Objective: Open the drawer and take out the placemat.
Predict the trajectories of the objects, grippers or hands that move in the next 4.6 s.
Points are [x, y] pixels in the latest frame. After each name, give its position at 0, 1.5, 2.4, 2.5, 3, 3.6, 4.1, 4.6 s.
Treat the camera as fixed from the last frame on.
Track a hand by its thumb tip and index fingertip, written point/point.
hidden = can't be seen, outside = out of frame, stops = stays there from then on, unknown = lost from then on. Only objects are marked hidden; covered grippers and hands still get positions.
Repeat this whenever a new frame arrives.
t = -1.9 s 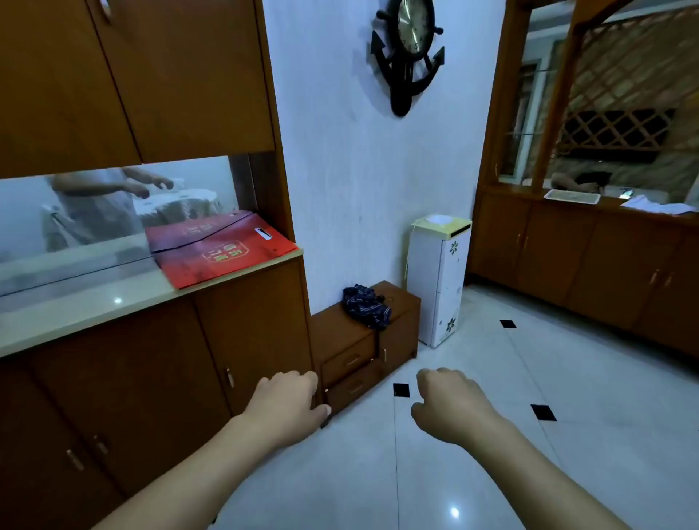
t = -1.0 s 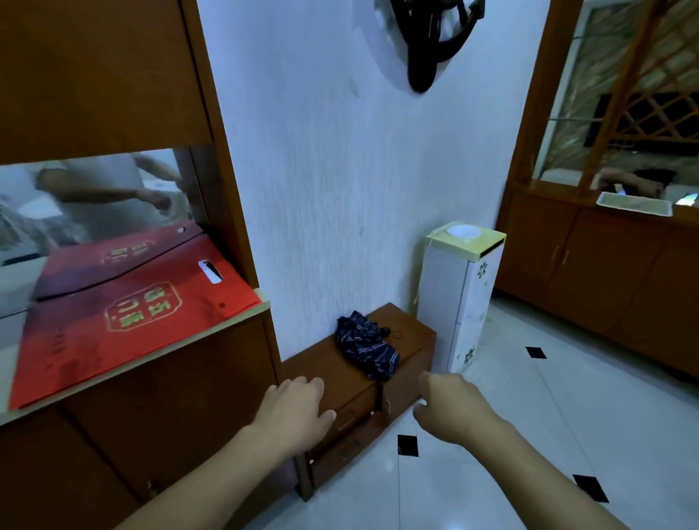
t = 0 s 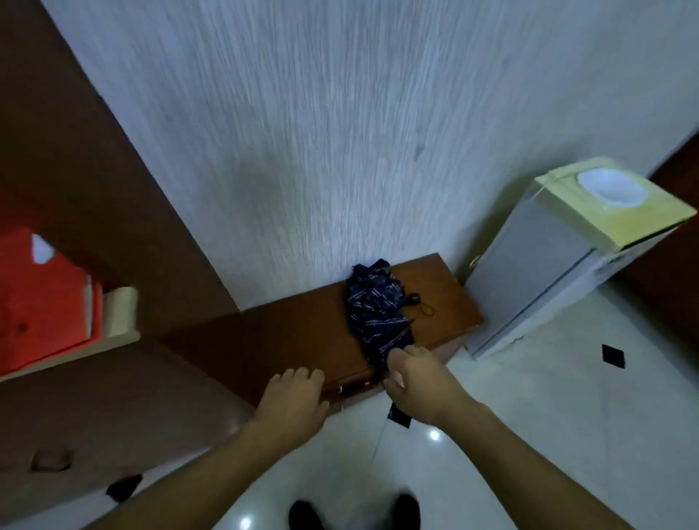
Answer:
wooden drawer: [347, 387] [332, 404] [331, 410] stops
blue floral placemat: hidden [322, 390] [322, 390] [325, 401] stops
left hand: [330, 394]/[322, 383] [341, 455]/[332, 435] [320, 441]/[306, 436] [318, 441]/[299, 439] [321, 448]/[299, 448] [308, 437]/[292, 430] [305, 440]/[306, 438] [298, 450]/[305, 444]
right hand: [388, 377]/[398, 376] [347, 440]/[340, 422] [350, 412]/[354, 406] [350, 416]/[358, 406] [348, 415]/[363, 412] [346, 416]/[359, 424] [348, 429]/[366, 431] [352, 428]/[369, 442]

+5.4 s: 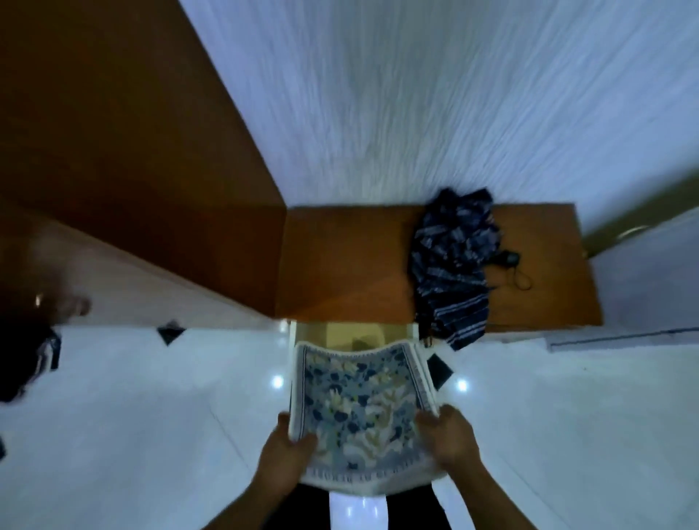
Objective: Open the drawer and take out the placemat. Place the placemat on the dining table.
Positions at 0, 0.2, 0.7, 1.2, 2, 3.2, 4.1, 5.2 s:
blue floral placemat: [360, 413] [363, 465] hidden hidden hidden hidden hidden hidden
left hand: [315, 437]/[307, 434] [314, 437]/[304, 426] outside unknown
right hand: [421, 412]/[426, 425] [447, 433]/[454, 455] outside unknown

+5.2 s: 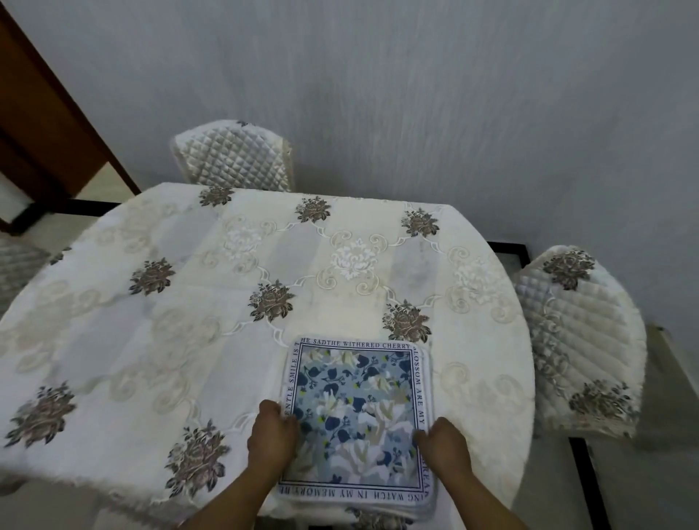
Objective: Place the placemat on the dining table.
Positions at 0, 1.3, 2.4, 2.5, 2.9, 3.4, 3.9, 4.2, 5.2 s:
blue floral placemat: [356, 419] [680, 425] [496, 267] [486, 272] [466, 297] [464, 299] stops
left hand: [292, 417]/[281, 419] [623, 414]/[618, 438] [495, 294]/[489, 295] [490, 304]/[488, 309] [479, 337]/[482, 342] [486, 342]/[460, 341] [493, 305]/[467, 308] [484, 312]/[456, 325] [468, 311]/[442, 320]
right hand: [417, 429]/[431, 440] outside [515, 223]/[524, 229] [497, 227]/[507, 232] [473, 255]/[484, 256] [470, 252]/[481, 255] [492, 306]/[465, 301] [486, 278]/[458, 268] [459, 265]/[436, 256]

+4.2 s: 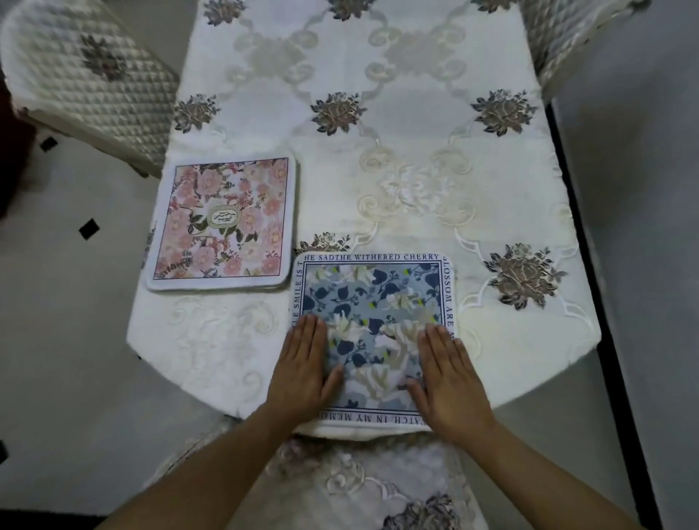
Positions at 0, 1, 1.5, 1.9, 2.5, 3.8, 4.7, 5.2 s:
pink floral placemat: [223, 221] [223, 221] [223, 221] [223, 221] [223, 221] [206, 217] [269, 361] [337, 341]
left hand: [340, 362]/[320, 322] [339, 339]/[325, 303] [297, 391]/[295, 343] [104, 397]/[105, 356] [127, 282]/[133, 246] [192, 150]/[188, 159] [186, 265]/[173, 269] [234, 259]/[217, 270]
right hand: [408, 378]/[427, 336] [424, 333]/[440, 298] [411, 389]/[426, 366] [244, 396]/[266, 398] [209, 309]/[231, 316] [198, 265]/[179, 265] [331, 492]/outside [443, 457]/[422, 485]

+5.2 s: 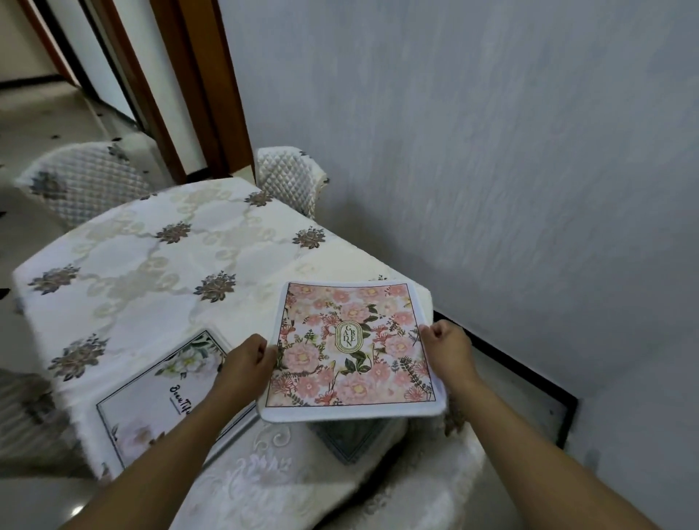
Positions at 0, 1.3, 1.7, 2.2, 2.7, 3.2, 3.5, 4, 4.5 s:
pink floral placemat: [349, 344] [410, 251] [409, 210] [389, 180] [327, 161] [272, 164] [257, 167] [244, 190] [249, 212]
left hand: [272, 345]/[265, 361] [371, 273]/[373, 289] [387, 228]/[394, 235] [372, 194]/[380, 200] [310, 178]/[317, 181] [273, 179]/[283, 179] [271, 175]/[282, 177] [264, 197]/[272, 197] [273, 220]/[279, 221]
right hand: [422, 325]/[428, 345] [440, 219]/[450, 227] [427, 183]/[435, 191] [400, 158]/[407, 164] [336, 139]/[344, 140] [266, 142]/[275, 141] [239, 151]/[246, 150] [223, 173]/[229, 172] [229, 195]/[232, 195]

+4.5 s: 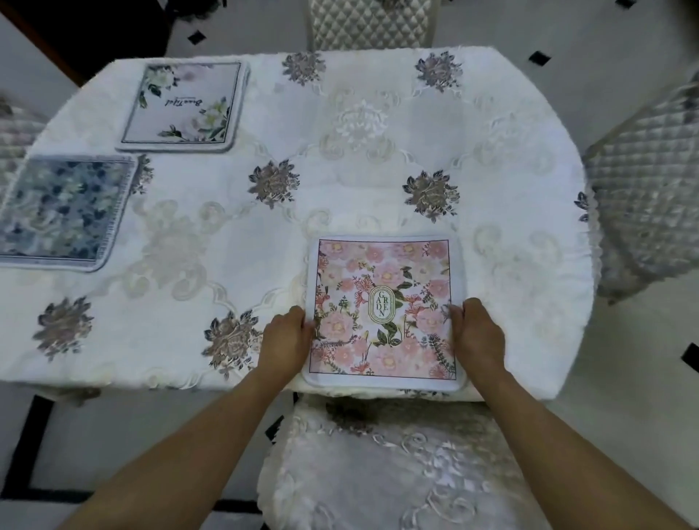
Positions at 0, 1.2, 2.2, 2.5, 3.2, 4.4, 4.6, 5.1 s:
left hand: [310, 317]/[302, 327] [362, 301]/[346, 273] [337, 298]/[322, 272] [340, 357]/[325, 330] [34, 344]/[31, 336] outside outside outside
right hand: [455, 306]/[464, 319] [393, 313]/[400, 285] [422, 299]/[434, 268] [422, 354]/[435, 321] [136, 324]/[147, 320] outside outside outside

